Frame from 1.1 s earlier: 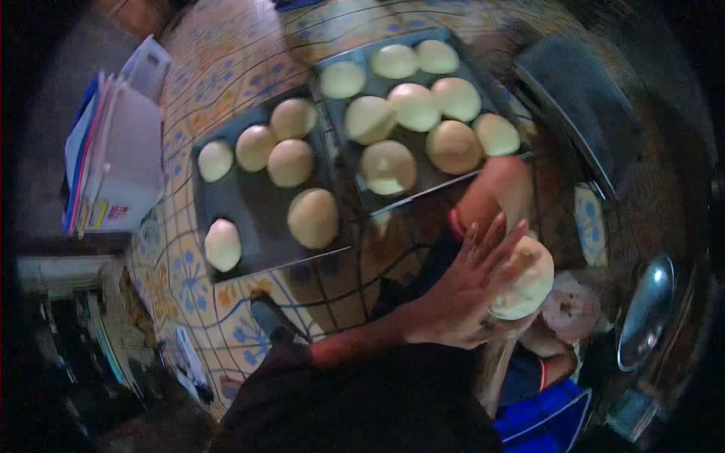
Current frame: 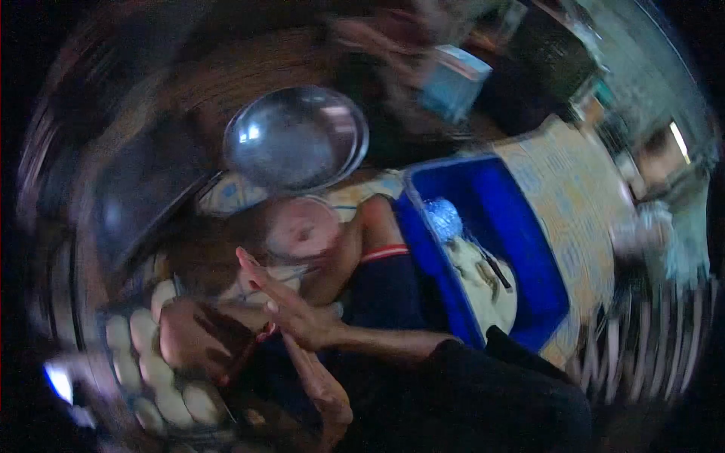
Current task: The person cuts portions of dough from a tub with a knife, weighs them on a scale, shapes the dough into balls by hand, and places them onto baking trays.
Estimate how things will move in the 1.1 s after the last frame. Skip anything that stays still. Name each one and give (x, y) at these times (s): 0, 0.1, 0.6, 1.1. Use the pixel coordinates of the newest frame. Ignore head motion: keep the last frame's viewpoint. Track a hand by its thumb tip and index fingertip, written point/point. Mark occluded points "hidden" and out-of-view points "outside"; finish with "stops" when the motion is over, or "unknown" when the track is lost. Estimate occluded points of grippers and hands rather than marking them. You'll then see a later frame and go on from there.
dark-handled knife: (489, 262) (489, 262) (490, 257) (556, 255)
left hand: (314, 357)/(301, 330) (387, 337)/(378, 311) (477, 267)/(481, 261) (509, 293)/(524, 281)
right hand: (271, 302)/(249, 271) (367, 256)/(355, 225) (499, 276)/(505, 267) (554, 272)/(552, 272)

